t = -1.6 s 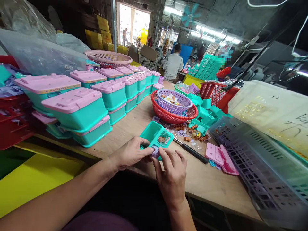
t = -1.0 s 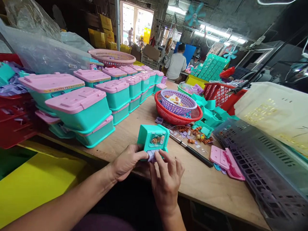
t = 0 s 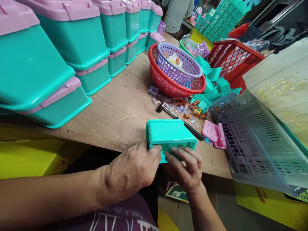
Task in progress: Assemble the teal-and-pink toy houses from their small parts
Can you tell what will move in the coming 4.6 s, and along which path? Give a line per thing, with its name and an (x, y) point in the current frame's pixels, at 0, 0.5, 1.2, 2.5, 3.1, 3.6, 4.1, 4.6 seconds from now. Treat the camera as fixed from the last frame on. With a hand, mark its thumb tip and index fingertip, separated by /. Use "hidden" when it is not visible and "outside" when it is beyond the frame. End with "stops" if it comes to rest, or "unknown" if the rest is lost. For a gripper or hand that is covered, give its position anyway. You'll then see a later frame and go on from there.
teal toy house body: (171, 138) (172, 136) (165, 121) (168, 118) (168, 118) (163, 117) stops
small purple toy door: hidden hidden (158, 135) (161, 133) (162, 131) (168, 143) hidden hidden
left hand: (152, 158)/(155, 158) (156, 156)/(155, 159) (158, 142)/(155, 134) (171, 129)/(156, 133) (170, 128)/(155, 134) (165, 124)/(151, 130) stops
right hand: (166, 161)/(165, 155) (166, 159)/(167, 153) (162, 140)/(162, 131) (157, 135)/(164, 132) (159, 134)/(162, 130) (167, 145)/(170, 142) (159, 129)/(157, 129) (162, 131)/(162, 129)

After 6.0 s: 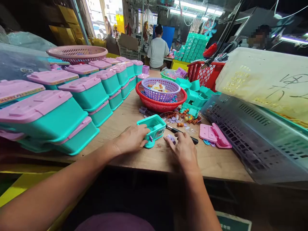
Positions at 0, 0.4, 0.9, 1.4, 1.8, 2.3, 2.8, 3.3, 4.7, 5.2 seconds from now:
teal toy house body: (152, 128) (152, 127) (147, 126) (146, 126) (144, 127) (143, 125) (143, 124) (143, 126) (149, 127) (153, 128)
small purple toy door: (171, 138) (161, 140) (152, 141) (150, 142) (150, 144) (149, 142) (150, 142) (150, 145) (154, 145) (155, 145)
left hand: (146, 141)/(145, 140) (150, 139)/(149, 140) (146, 140)/(146, 142) (146, 138)/(139, 145) (146, 136)/(144, 145) (144, 132)/(143, 144) (143, 131)/(146, 142) (143, 132)/(145, 144) (148, 142)/(147, 144) (151, 141)/(148, 144)
right hand: (166, 138)/(172, 139) (160, 146)/(163, 138) (156, 149)/(157, 140) (154, 147)/(152, 138) (153, 148)/(151, 139) (153, 146)/(151, 138) (154, 146)/(151, 138) (154, 149)/(151, 140) (153, 149)/(154, 141) (153, 148)/(154, 143)

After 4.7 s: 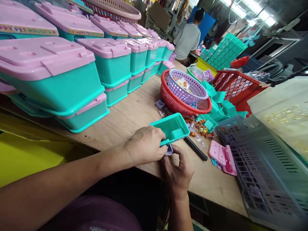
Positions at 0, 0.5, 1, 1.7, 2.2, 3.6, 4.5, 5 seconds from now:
teal toy house body: (170, 129) (174, 131) (174, 135) (173, 134) (174, 136) (172, 134) (177, 132) (177, 130)
small purple toy door: (169, 150) (170, 151) (165, 147) (165, 145) (165, 145) (162, 141) (172, 143) (174, 142)
left hand: (165, 145)/(161, 147) (168, 146)/(162, 146) (166, 161)/(160, 142) (166, 152)/(159, 142) (162, 152)/(160, 143) (162, 147)/(158, 139) (169, 147)/(167, 142) (174, 143)/(171, 144)
right hand: (165, 153)/(170, 146) (166, 153)/(170, 149) (171, 152)/(180, 137) (169, 150)/(170, 140) (169, 150)/(170, 139) (163, 146)/(169, 141) (174, 146)/(178, 144) (170, 145)/(175, 141)

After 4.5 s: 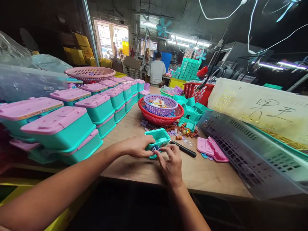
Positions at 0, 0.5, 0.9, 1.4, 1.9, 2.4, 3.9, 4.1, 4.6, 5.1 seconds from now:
teal toy house body: (157, 140) (156, 138) (158, 139) (157, 139) (157, 144) (157, 143) (158, 150) (157, 148) (157, 152) (145, 147)
small purple toy door: (155, 149) (158, 148) (158, 148) (159, 150) (153, 152) (153, 152) (152, 147) (152, 145) (151, 150) (141, 154)
left hand: (154, 154)/(153, 150) (156, 148)/(156, 151) (157, 148)/(152, 151) (160, 150)/(152, 151) (155, 157)/(157, 152) (154, 157)/(151, 155) (152, 158)/(149, 151) (153, 155)/(149, 150) (153, 159)/(149, 154) (146, 159)/(147, 153)
right hand: (157, 151)/(160, 148) (155, 151)/(158, 147) (154, 150)/(158, 148) (157, 153)/(162, 142) (155, 157)/(158, 150) (154, 155)/(157, 151) (155, 154)/(157, 147) (154, 152)/(158, 148) (154, 153)/(159, 151) (141, 161)/(145, 149)

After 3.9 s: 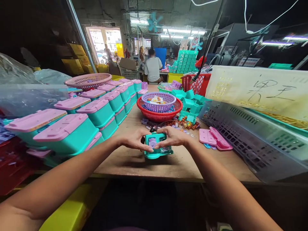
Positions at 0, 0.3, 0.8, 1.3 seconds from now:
teal toy house body: (158, 145) (158, 143) (157, 147) (146, 144)
small purple toy door: (153, 143) (152, 141) (152, 146) (143, 151)
right hand: (155, 149)/(157, 142) (155, 147)/(158, 143) (154, 148)/(160, 146) (143, 156)/(147, 146)

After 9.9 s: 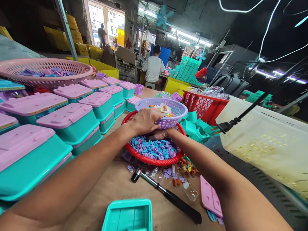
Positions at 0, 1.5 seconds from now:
lavender plastic basket: (161, 112) (153, 127)
left hand: (159, 124)/(161, 121) (147, 140)/(151, 137)

